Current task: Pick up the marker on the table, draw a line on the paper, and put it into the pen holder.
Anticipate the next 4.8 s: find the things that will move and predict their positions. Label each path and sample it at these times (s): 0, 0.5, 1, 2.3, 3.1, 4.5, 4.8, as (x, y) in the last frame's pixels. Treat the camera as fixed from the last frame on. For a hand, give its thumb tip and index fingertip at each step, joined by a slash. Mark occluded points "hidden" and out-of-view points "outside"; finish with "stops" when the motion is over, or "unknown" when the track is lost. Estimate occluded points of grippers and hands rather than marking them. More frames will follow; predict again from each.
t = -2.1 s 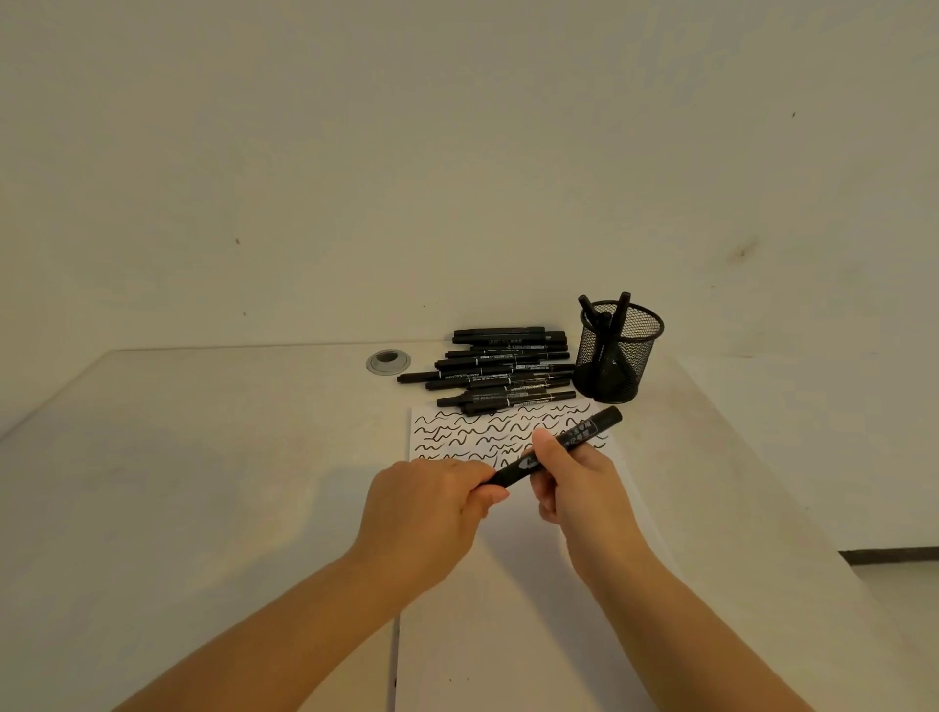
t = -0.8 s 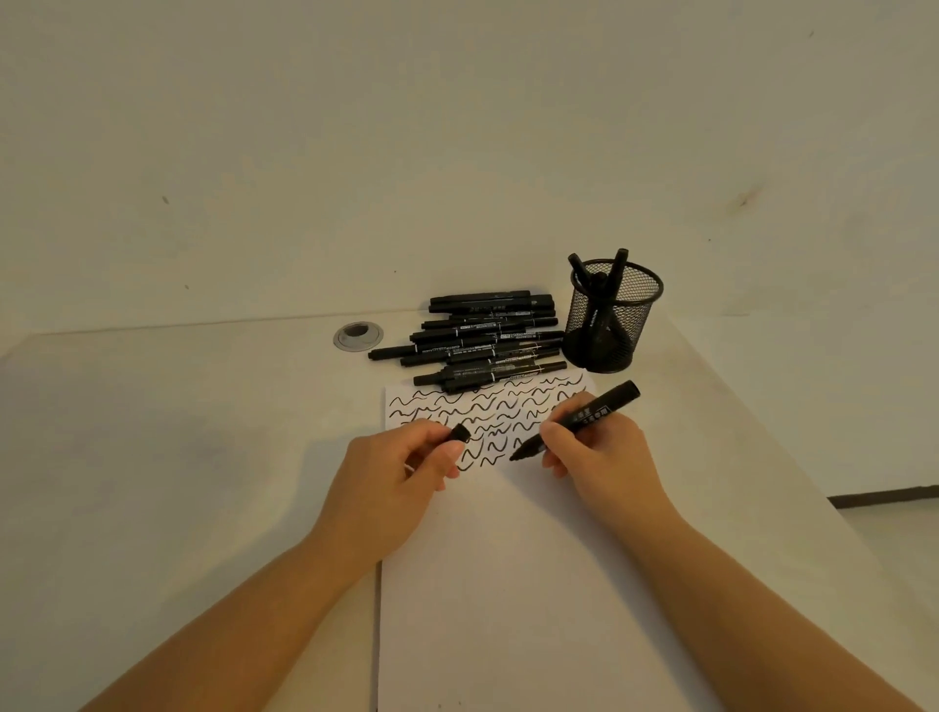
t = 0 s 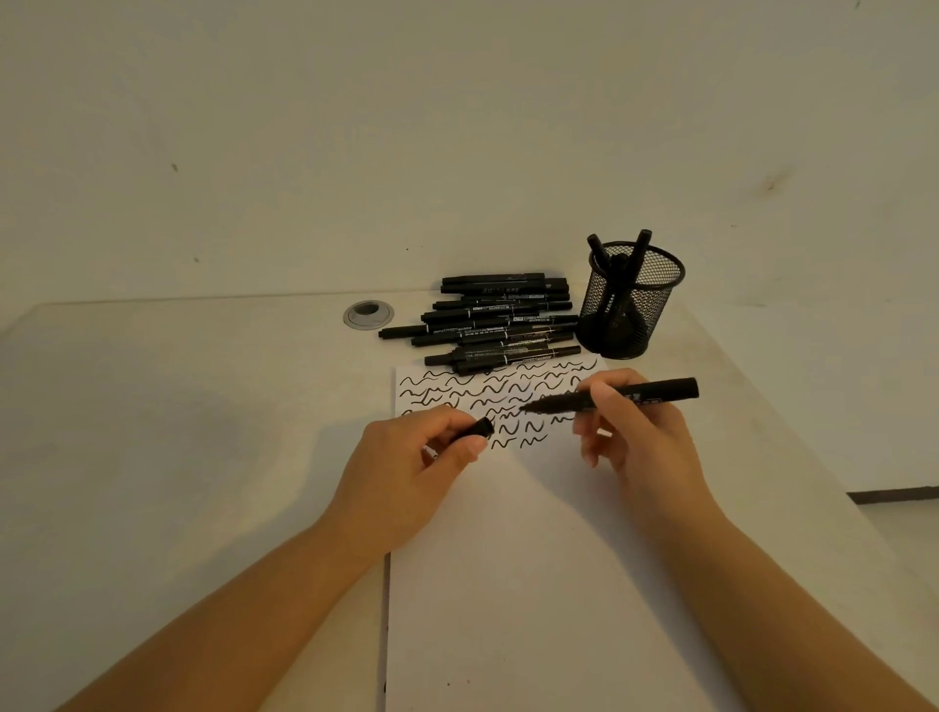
black marker with grey label: (610, 396) (564, 423) (565, 426) (534, 401) (688, 212) (646, 294) (646, 294)
thick black marker: hidden hidden hidden hidden (497, 354) (600, 361) (604, 384)
left hand: (482, 436)/(495, 437) (497, 450)/(504, 437) (500, 445)/(500, 443) (476, 417)/(478, 435) (437, 358)/(442, 339) (533, 389)/(543, 388) (562, 414)/(546, 413)
right hand: (580, 391)/(577, 397) (559, 408)/(552, 416) (549, 417)/(557, 432) (515, 441)/(510, 413) (700, 197)/(711, 185) (580, 345)/(561, 355) (589, 364)/(575, 390)

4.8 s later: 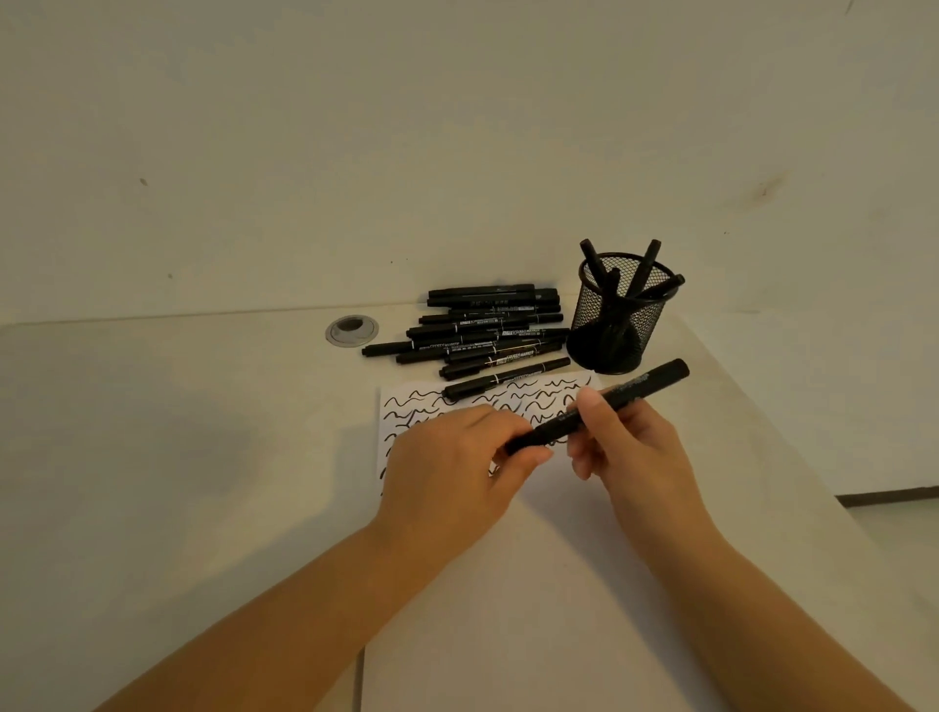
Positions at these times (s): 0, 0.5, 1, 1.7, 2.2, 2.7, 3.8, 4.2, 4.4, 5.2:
thick black marker: (596, 408) (607, 407) (621, 404) (625, 405) (618, 409) (611, 411) (619, 422) (656, 408) (632, 420) (593, 471)
left hand: (552, 442)/(536, 439) (552, 438)/(550, 472) (564, 442)/(566, 476) (559, 426)/(564, 479) (549, 429)/(556, 482) (564, 442)/(554, 488) (481, 453)/(485, 476) (478, 457)/(482, 472) (483, 468)/(492, 466) (522, 488)/(519, 484)
right hand: (579, 387)/(565, 414) (591, 386)/(581, 418) (603, 388)/(592, 412) (603, 381)/(598, 413) (591, 388)/(589, 418) (586, 388)/(583, 424) (579, 417)/(587, 434) (616, 396)/(620, 399) (617, 410)/(602, 416) (576, 456)/(592, 480)

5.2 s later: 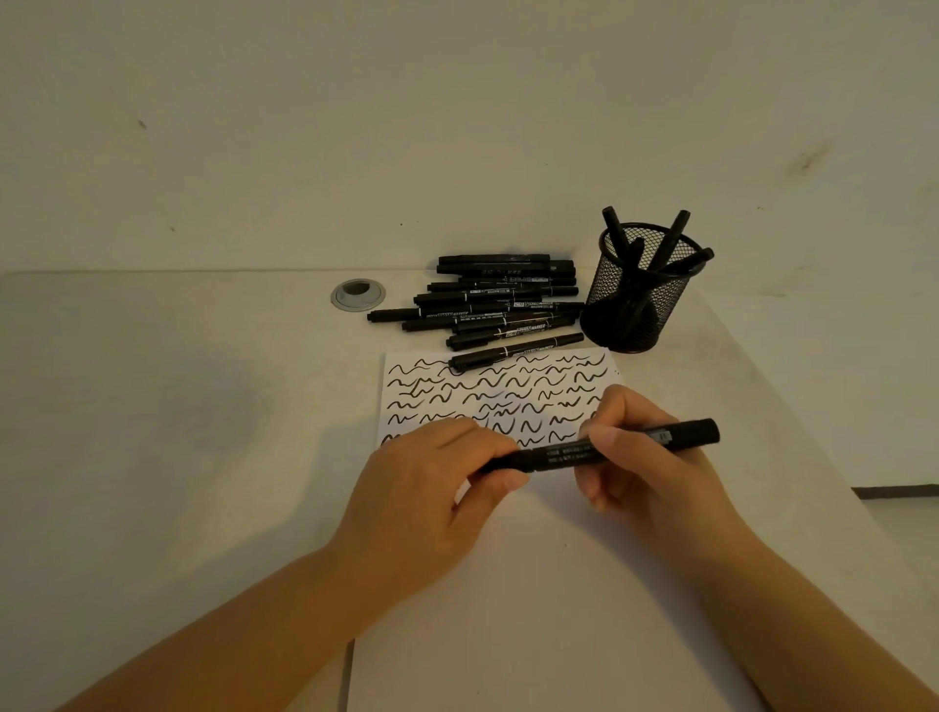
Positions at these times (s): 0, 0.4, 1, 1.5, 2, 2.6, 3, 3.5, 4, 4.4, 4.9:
thick black marker: (602, 448) (627, 456) (648, 481) (625, 429) (592, 354) (680, 226) (676, 240) (672, 260) (667, 282) stops
slim black marker with silver rings: hidden hidden hidden hidden hidden (502, 291) (502, 295) (495, 266) (597, 385) (731, 374) (677, 389)
left hand: (527, 462)/(523, 457) (546, 474)/(534, 490) (548, 500)/(547, 552) (536, 451)/(553, 502) (535, 336)/(548, 403) (436, 287)/(433, 279) (453, 294)/(446, 288) (457, 286)/(460, 282) (548, 437)/(550, 469) (506, 456)/(488, 474) (508, 454)/(494, 473)
right hand: (585, 432)/(600, 457) (582, 428)/(613, 471) (596, 457)/(617, 501) (572, 398)/(564, 476) (567, 384)/(563, 363) (675, 217)/(680, 184) (649, 248)/(638, 220) (644, 281)/(629, 274) (567, 380)/(536, 404) (701, 362)/(677, 389) (633, 397)/(629, 397)

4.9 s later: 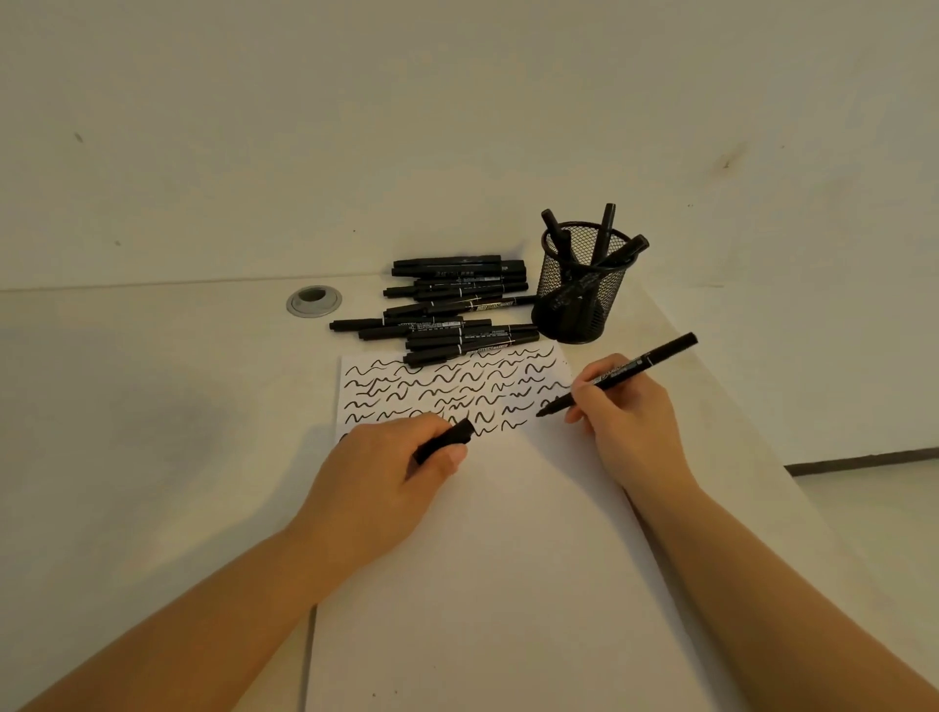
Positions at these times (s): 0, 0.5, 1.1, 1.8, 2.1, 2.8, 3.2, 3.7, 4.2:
slim black marker with silver rings: (618, 374) (632, 376) (597, 390) (536, 428) (532, 430) (498, 393) (510, 372) (630, 225) (582, 259)
left hand: (460, 445)/(447, 465) (462, 446)/(452, 464) (467, 450)/(462, 467) (485, 459)/(483, 464) (479, 449)/(480, 469) (464, 419)/(459, 451) (489, 380)/(476, 413) (410, 272)/(413, 266) (411, 270)/(417, 263)
right hand: (578, 384)/(572, 384) (590, 383)/(584, 387) (586, 371)/(550, 388) (520, 415)/(530, 425) (523, 427)/(525, 428) (528, 393)/(543, 426) (505, 383)/(497, 366) (623, 217)/(645, 190) (582, 247)/(591, 200)

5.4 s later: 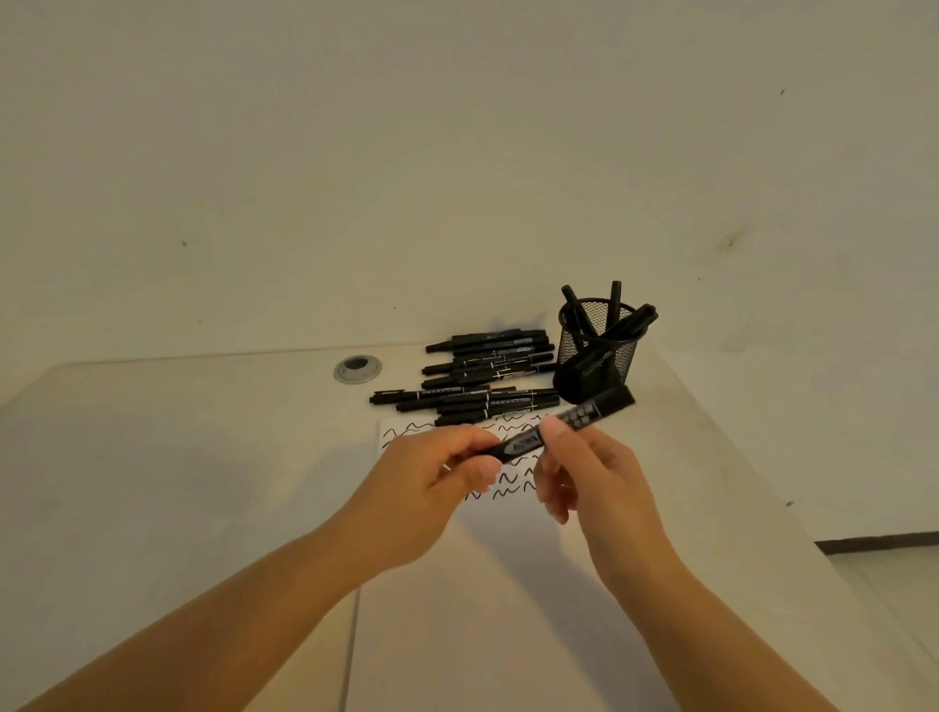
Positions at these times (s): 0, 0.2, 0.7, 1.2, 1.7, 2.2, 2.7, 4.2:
black marker with grey label: (550, 430) (570, 487) (577, 502) (692, 472) (650, 440) (654, 442) (608, 407) (567, 488)
left hand: (505, 455)/(523, 461) (515, 502)/(524, 491) (514, 519)/(493, 547) (487, 521)/(482, 574) (487, 487)/(497, 522) (484, 495)/(495, 523) (482, 488)/(496, 510) (493, 507)/(491, 565)
right hand: (541, 426)/(535, 475) (525, 446)/(521, 496) (535, 478)/(529, 519) (626, 466)/(658, 486) (612, 429)/(608, 440) (614, 442)/(618, 453) (579, 394)/(567, 405) (518, 471)/(535, 502)

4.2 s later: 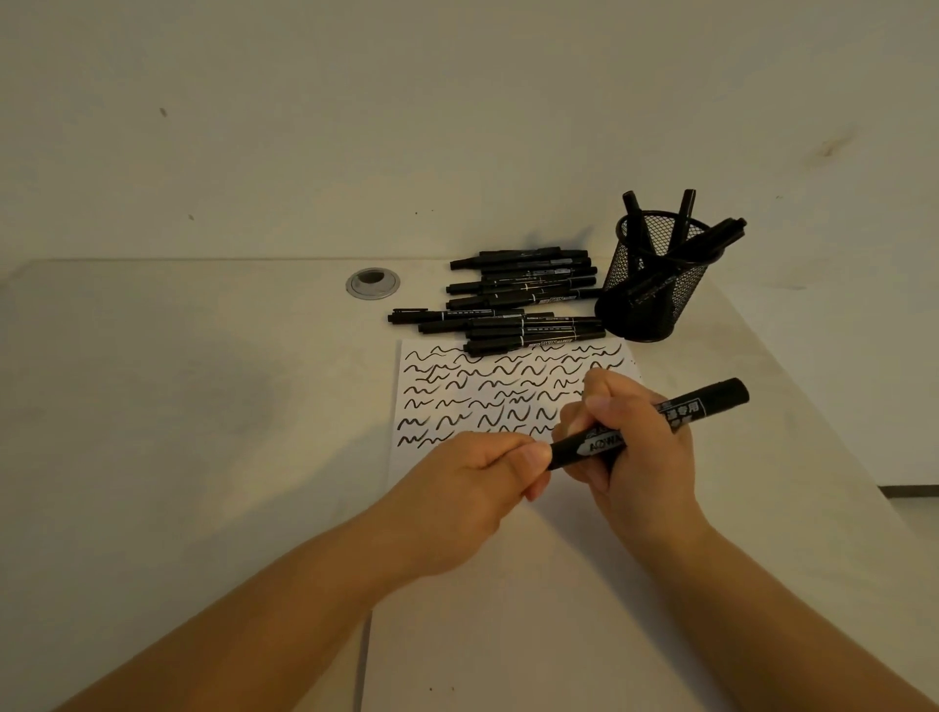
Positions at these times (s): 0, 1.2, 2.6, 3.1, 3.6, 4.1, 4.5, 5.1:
black marker with grey label: (635, 427) (724, 162) hidden hidden hidden hidden hidden hidden
plain thick black marker: (515, 261) (515, 261) (545, 270) (519, 451) (603, 385) (507, 400) (500, 415) (517, 398)
left hand: (546, 444)/(542, 508) (464, 238)/(464, 241) (480, 305)/(494, 300) (428, 489)/(412, 505) (335, 472)/(341, 515) (373, 495)/(397, 485) (361, 495)/(396, 483) (399, 439)/(403, 438)
right hand: (578, 404)/(596, 442) (720, 147)/(732, 123) (532, 285)/(526, 280) (483, 421)/(471, 474) (553, 375)/(545, 392) (460, 400)/(457, 408) (446, 418)/(452, 434) (487, 376)/(469, 399)

